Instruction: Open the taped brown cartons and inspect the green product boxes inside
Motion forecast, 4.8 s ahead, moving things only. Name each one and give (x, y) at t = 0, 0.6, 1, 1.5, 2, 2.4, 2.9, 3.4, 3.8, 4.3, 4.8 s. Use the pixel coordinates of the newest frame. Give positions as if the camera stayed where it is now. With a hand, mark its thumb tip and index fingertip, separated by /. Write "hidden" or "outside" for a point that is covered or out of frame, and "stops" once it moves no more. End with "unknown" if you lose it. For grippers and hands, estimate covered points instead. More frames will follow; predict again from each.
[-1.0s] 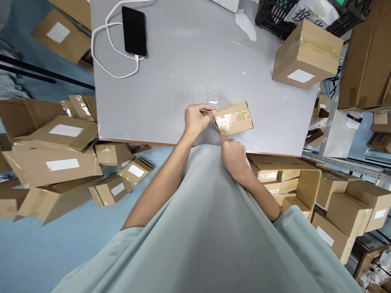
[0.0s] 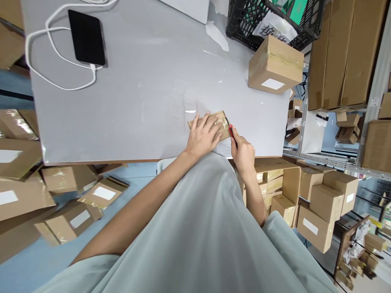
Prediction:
small taped brown carton: (212, 126) (212, 128) (213, 130) (198, 135) (194, 136) (201, 142) (202, 142) (202, 141) (210, 145) (214, 150) (201, 146)
red and black utility knife: (232, 133) (231, 129) (232, 137) (237, 135) (224, 132) (225, 137) (193, 144) (187, 144) (197, 147) (252, 159) (232, 149)
left hand: (221, 134)/(225, 125) (222, 135)/(226, 127) (222, 135)/(226, 129) (191, 142)/(196, 131) (169, 147)/(170, 136) (184, 147)/(179, 138) (184, 150)/(180, 139) (184, 149)/(179, 137) (192, 152)/(190, 138) (193, 152)/(193, 140) (174, 145)/(171, 136)
right hand: (234, 140)/(233, 126) (235, 145)/(231, 127) (237, 152)/(233, 136) (234, 139)/(233, 142) (219, 135)/(221, 139) (222, 142)/(221, 136) (197, 148)/(195, 141) (198, 146)/(193, 142) (207, 149)/(202, 146) (261, 162)/(255, 159) (227, 150)/(229, 154)

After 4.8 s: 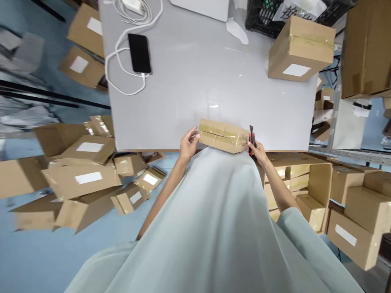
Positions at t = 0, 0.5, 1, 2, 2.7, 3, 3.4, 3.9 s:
small taped brown carton: (223, 136) (234, 125) (232, 128) (234, 127) stops
red and black utility knife: (252, 138) (254, 117) (248, 129) (224, 142) (217, 139) (221, 143) (225, 149) (257, 142)
left hand: (200, 134)/(197, 127) (218, 137)/(219, 130) (217, 124)/(216, 122) (218, 125)/(216, 122) (216, 125)/(216, 123) (217, 126)/(217, 124) (217, 128)/(218, 127) (234, 129)/(238, 119)
right hand: (246, 139)/(248, 144) (250, 123)/(250, 125) (246, 135)/(246, 124) (229, 147)/(225, 134) (228, 149)/(224, 134) (232, 153)/(228, 138) (236, 162)/(229, 147) (258, 150)/(260, 135)

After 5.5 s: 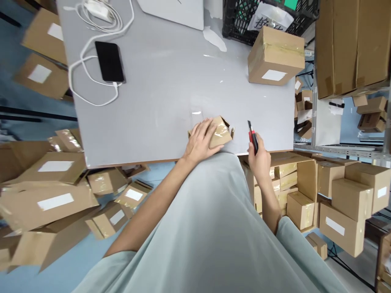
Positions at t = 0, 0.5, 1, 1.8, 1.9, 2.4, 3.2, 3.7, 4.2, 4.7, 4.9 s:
small taped brown carton: (213, 133) (192, 139) (201, 127) (202, 131) stops
red and black utility knife: (253, 138) (246, 132) (249, 139) stops
left hand: (222, 146)/(219, 126) (182, 156)/(162, 131) (188, 141)/(179, 126) (178, 152)/(185, 148) (182, 151)/(187, 147) (195, 141)/(192, 142) (192, 131)/(195, 121) (198, 133)/(207, 131) (191, 130)/(192, 121) stops
right hand: (250, 144)/(253, 134) (242, 134)/(243, 131) (218, 127)/(219, 123) (222, 112)/(221, 108) (222, 111)/(222, 109) (211, 129)/(212, 118) (224, 132)/(218, 127) (218, 136)/(214, 137) (215, 129)/(215, 126) (218, 130)/(214, 126) (220, 131)/(216, 127)

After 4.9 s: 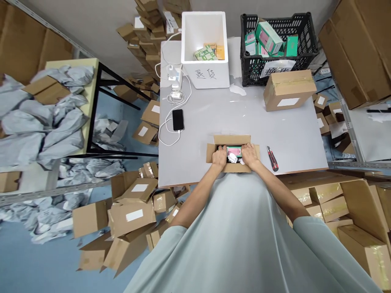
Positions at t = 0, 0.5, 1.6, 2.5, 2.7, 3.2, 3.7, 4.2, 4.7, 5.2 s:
small taped brown carton: (233, 154) (233, 153) (224, 151) stops
green and pink product box: (234, 151) (235, 149) (240, 158) (244, 150) (243, 152) (239, 153) (238, 154) (238, 156) (232, 163) (223, 160)
left hand: (223, 155)/(225, 149) (222, 152)/(227, 144) (223, 161)/(219, 146) (228, 159)/(235, 159) (234, 167)/(232, 157) (228, 169)/(232, 162) (232, 171)/(230, 160) (236, 170)/(232, 157) (221, 179)/(229, 171) (213, 176)/(217, 162)
right hand: (246, 153)/(242, 150) (242, 155)/(242, 147) (258, 154)/(264, 150) (255, 143)/(256, 128) (249, 141)/(250, 130) (252, 144)/(248, 130) (249, 145)/(250, 129) (243, 147)/(246, 132) (239, 150)/(236, 136) (224, 149)/(233, 133)

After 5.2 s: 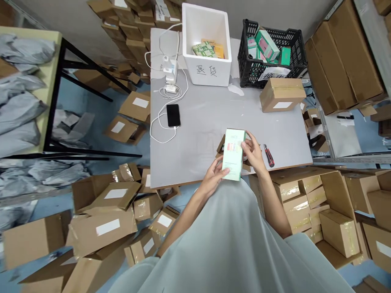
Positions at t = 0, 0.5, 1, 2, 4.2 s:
green and pink product box: (233, 155) (229, 158) (230, 157) (216, 159) (221, 148)
left hand: (228, 168)/(227, 157) (222, 168)/(222, 159) (216, 169)/(221, 161) (209, 174)/(210, 156) (203, 162)/(206, 156)
right hand: (241, 142)/(243, 129) (231, 149)/(238, 133) (236, 146)/(234, 134) (218, 154)/(226, 138) (234, 133)/(232, 137)

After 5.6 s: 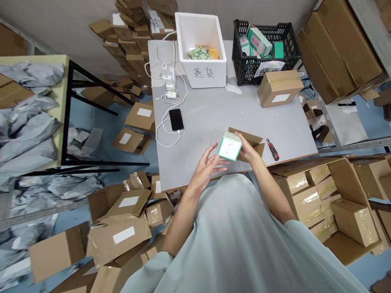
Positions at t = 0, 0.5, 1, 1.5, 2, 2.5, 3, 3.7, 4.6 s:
small taped brown carton: (248, 144) (248, 144) (248, 144) (248, 144) (248, 144) (248, 144) (233, 150) (131, 204) (121, 229)
green and pink product box: hidden (237, 140) (251, 110) (286, 42) (282, 36) stops
left hand: (218, 154)/(218, 144) (228, 147)/(229, 141) (251, 114)/(244, 106) (292, 44)/(287, 40) (250, 90)/(248, 93) (217, 126)/(216, 134) (213, 141)/(214, 143) (104, 235)/(128, 217) (155, 192)/(159, 193)

